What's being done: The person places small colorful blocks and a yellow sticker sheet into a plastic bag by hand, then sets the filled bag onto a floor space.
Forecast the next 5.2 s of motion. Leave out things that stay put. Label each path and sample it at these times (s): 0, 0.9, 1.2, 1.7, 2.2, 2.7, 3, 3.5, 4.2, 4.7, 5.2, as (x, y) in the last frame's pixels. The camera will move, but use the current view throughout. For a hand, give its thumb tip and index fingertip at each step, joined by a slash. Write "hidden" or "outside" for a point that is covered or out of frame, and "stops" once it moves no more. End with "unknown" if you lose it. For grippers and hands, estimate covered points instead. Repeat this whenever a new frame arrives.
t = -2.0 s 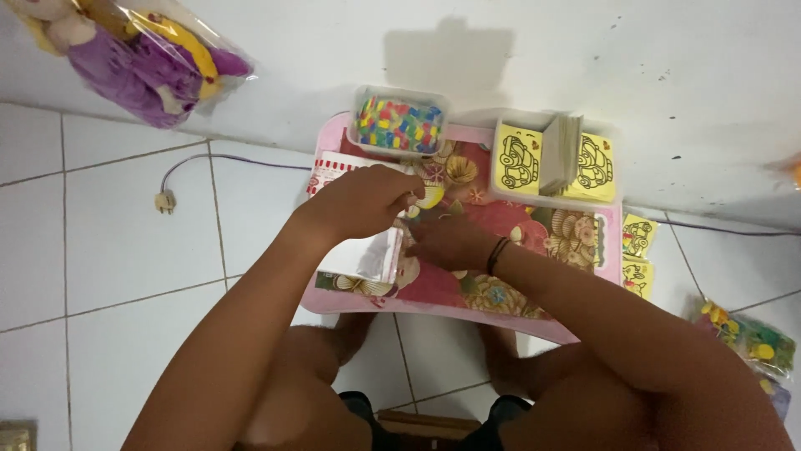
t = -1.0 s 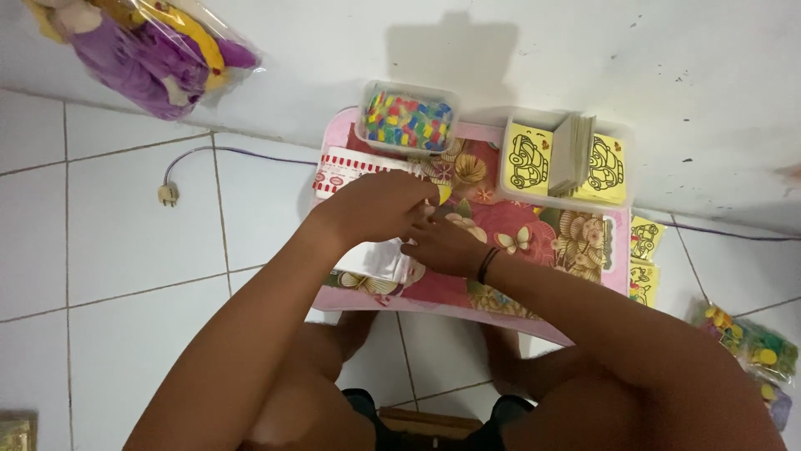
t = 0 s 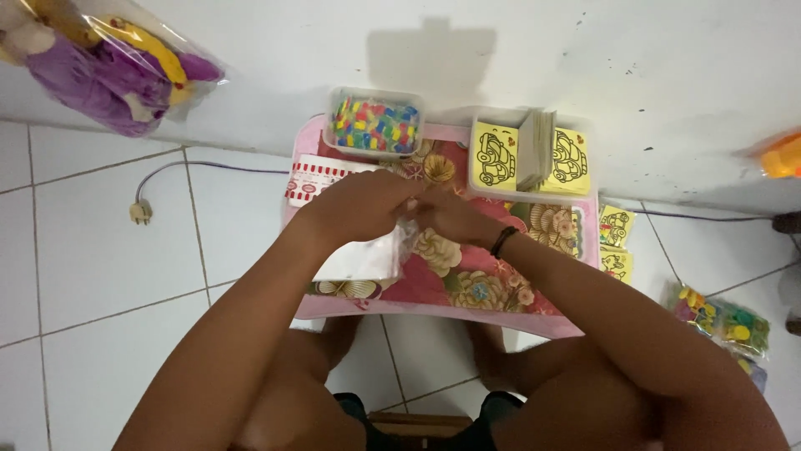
clear plastic bag: (400, 225) (508, 221) (526, 215) (510, 227) (511, 219) (519, 218) (517, 212) (521, 199) (515, 209) (480, 185) (484, 180)
left hand: (411, 202)/(413, 206) (465, 196)/(467, 187) (478, 209)/(482, 189) (464, 208)/(461, 210) (462, 208)/(457, 202) (468, 191)/(472, 193) (452, 192)/(469, 171) (458, 206)/(462, 199) (463, 211)/(464, 201) (430, 204)/(432, 201) (429, 204)/(424, 208)
right hand: (420, 222)/(413, 222) (514, 181)/(510, 152) (513, 207)/(519, 160) (521, 185)/(518, 163) (508, 211)/(503, 184) (511, 198)/(506, 197) (516, 208)/(487, 216) (547, 189)/(517, 192) (501, 191)/(501, 199) (517, 177)/(512, 165) (500, 180)/(495, 170)

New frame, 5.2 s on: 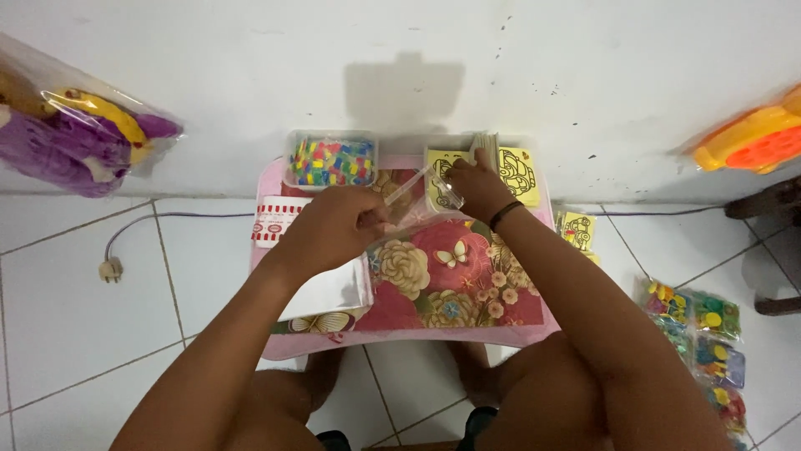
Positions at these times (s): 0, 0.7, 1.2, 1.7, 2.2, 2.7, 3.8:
clear plastic bag: (411, 205) (410, 205) (413, 200) (408, 204) (406, 213) (414, 231) (433, 234)
yellow car sticker sheet: (441, 179) (465, 151) (474, 181) (492, 164) hidden hidden (410, 315)
left hand: (382, 228)/(379, 232) (384, 229)/(382, 233) (392, 226)/(386, 233) (386, 228)/(390, 228) (392, 229)/(378, 242) (404, 234)/(378, 254) (401, 225)/(408, 207)
right hand: (462, 195)/(456, 186) (480, 161)/(469, 163) (527, 130)/(522, 109) (564, 110)/(567, 119) (515, 157)/(516, 161) (469, 194)/(467, 163) (491, 216)/(475, 227)

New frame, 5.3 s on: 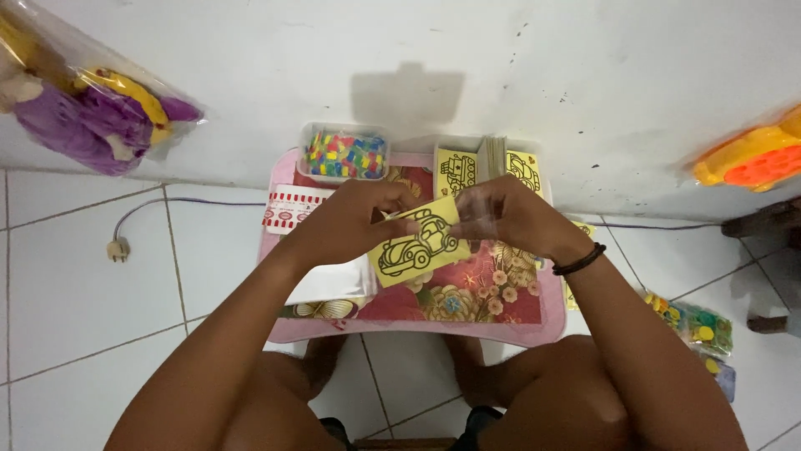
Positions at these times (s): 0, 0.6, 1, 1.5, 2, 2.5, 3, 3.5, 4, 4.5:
clear plastic bag: (432, 236) (423, 239) (389, 206) (363, 197) (310, 165) (303, 170) (307, 180) (311, 183) (325, 193) (362, 208)
yellow car sticker sheet: (418, 242) (401, 248) (366, 218) (342, 208) (292, 182) (285, 188) (291, 197) (293, 199) (310, 206) (341, 221)
strip of small colorful blocks: hidden hidden hidden hidden hidden hidden hidden hidden (365, 145) (443, 157)
left hand: (409, 223)/(419, 213) (406, 222)/(415, 214) (367, 200)/(376, 182) (335, 193)/(339, 180) (281, 160)/(281, 152) (267, 168)/(268, 157) (281, 175)/(286, 168) (286, 177)/(290, 172) (301, 186)/(303, 174) (339, 197)/(341, 183)
right hand: (459, 236)/(448, 225) (439, 237)/(436, 237) (439, 181)/(428, 172) (430, 197)/(431, 186) (402, 196)/(405, 178) (370, 184)/(372, 169) (374, 188)/(387, 189) (372, 182)/(382, 184) (375, 169)/(382, 166) (452, 157)/(448, 142)

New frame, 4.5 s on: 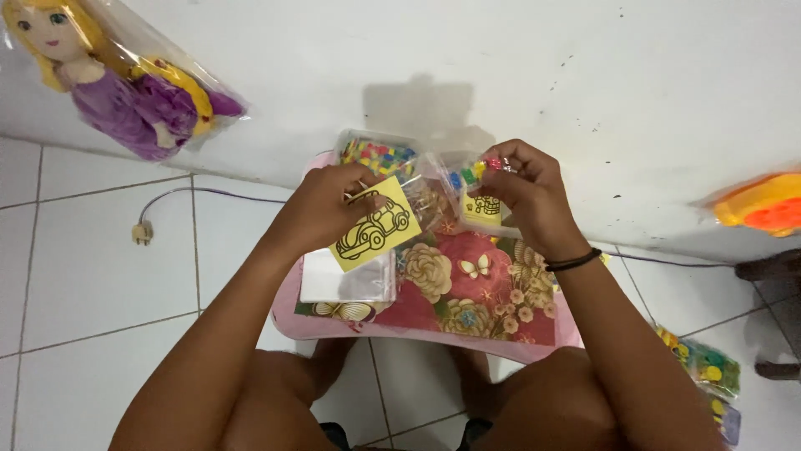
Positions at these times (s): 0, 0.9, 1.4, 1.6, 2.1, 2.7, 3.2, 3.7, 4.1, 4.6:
clear plastic bag: (396, 214) (441, 243) (446, 243) (449, 247) (445, 257) (447, 257) (461, 241) (457, 243) (445, 236) (409, 197)
yellow car sticker sheet: (374, 224) (420, 249) (425, 253) (430, 258) (425, 266) (427, 264) (443, 245) (439, 247) (427, 241) (395, 206)
strip of small colorful blocks: (477, 172) (460, 224) (442, 229) (434, 232) (433, 237) (428, 240) (424, 229) (418, 232) (406, 224) (369, 195)
left hand: (375, 201)/(377, 188) (422, 217)/(436, 213) (436, 233)/(442, 219) (438, 237)/(442, 223) (443, 252)/(437, 219) (448, 252)/(443, 215) (435, 246)/(439, 212) (424, 248)/(427, 223) (410, 231)/(416, 212) (376, 204)/(384, 190)
right hand: (486, 172)/(483, 157) (489, 225)/(484, 214) (464, 226)/(476, 213) (456, 241)/(458, 196) (466, 245)/(454, 231) (446, 252)/(439, 235) (471, 209)/(448, 205) (446, 233)/(450, 226) (446, 229)/(453, 227) (447, 215)/(457, 191)

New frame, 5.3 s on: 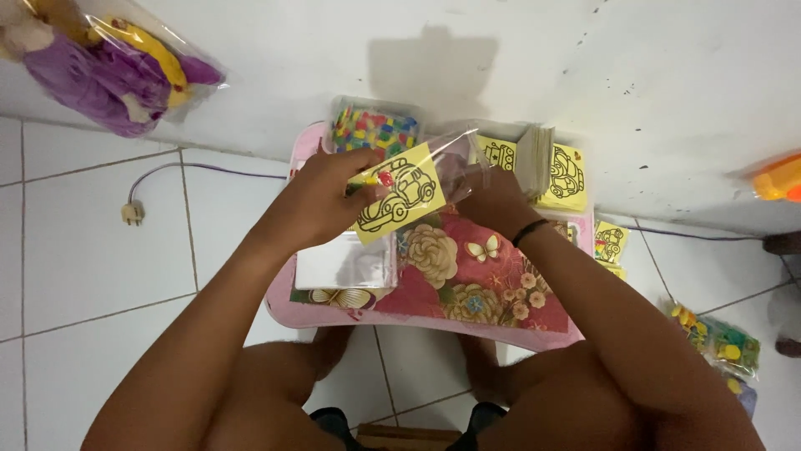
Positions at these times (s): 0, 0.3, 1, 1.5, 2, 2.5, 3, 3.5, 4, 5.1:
clear plastic bag: (412, 183) (411, 189) (450, 206) (473, 207) (474, 203) (473, 202) (477, 193) (478, 195) (474, 195) (474, 202)
yellow car sticker sheet: (396, 193) (396, 199) (429, 216) (457, 215) (460, 210) (462, 210) (464, 204) (466, 205) (460, 206) (459, 211)
strip of small colorful blocks: (370, 182) (370, 186) (402, 197) (427, 197) stops
left hand: (373, 189)/(383, 172) (374, 197)/(385, 180) (406, 204)/(414, 195) (434, 204)/(439, 195) (452, 200)/(450, 193) (460, 222)/(452, 196) (454, 215)/(451, 182) (454, 214)/(451, 180) (454, 217)/(449, 180) (450, 216)/(448, 186)
right hand: (455, 184)/(463, 189) (491, 166)/(476, 151) (528, 183)/(517, 180) (512, 184)/(508, 176) (510, 176)/(513, 167) (514, 167)/(511, 161) (620, 137)/(518, 131) (573, 140)/(503, 144) (504, 194)/(502, 168) (508, 182)/(490, 188)

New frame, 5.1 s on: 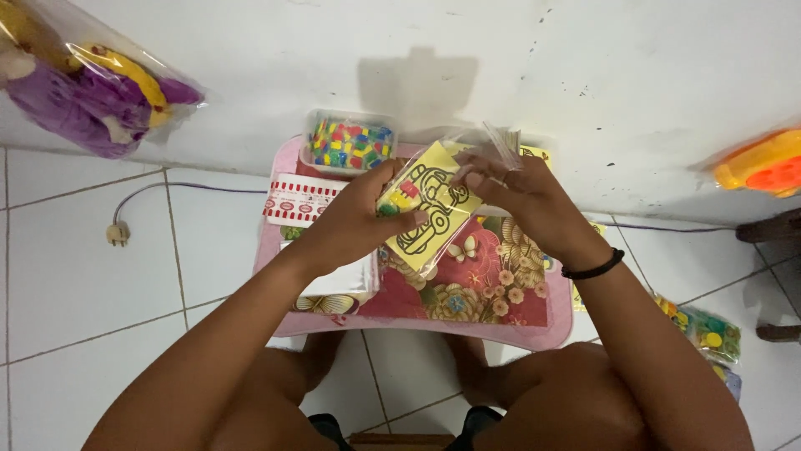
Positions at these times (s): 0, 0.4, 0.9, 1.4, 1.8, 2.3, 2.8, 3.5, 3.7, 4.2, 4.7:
clear plastic bag: (443, 199) (440, 202) (441, 206) (444, 202) (441, 182) (453, 185) (455, 181) (432, 194) (434, 197) (440, 213) (447, 217)
yellow car sticker sheet: (429, 208) (426, 211) (429, 215) (432, 215) (428, 199) (445, 208) (448, 204) (432, 198) (434, 197) (440, 213) (448, 217)
strip of small colorful blocks: (399, 199) (401, 204) (403, 206) (404, 209) (395, 198) (417, 221) (422, 223) (402, 210) (408, 206) (419, 231) (427, 237)
left hand: (420, 212)/(419, 186) (430, 219)/(422, 192) (426, 218)/(418, 194) (422, 225)/(417, 200) (417, 211)/(410, 184) (420, 189)/(409, 125) (402, 179)/(425, 161) (398, 178)/(412, 165) (398, 183)/(412, 171) (398, 185)/(410, 179) (403, 186)/(407, 194)
right hand: (472, 179)/(458, 185) (461, 198)/(459, 202) (461, 200)/(456, 205) (476, 190)/(468, 180) (506, 148)/(500, 120) (494, 174)/(510, 107) (488, 166)/(497, 153) (472, 183)/(472, 155) (471, 185)/(468, 169) (475, 179)/(465, 179) (483, 172)/(474, 179)

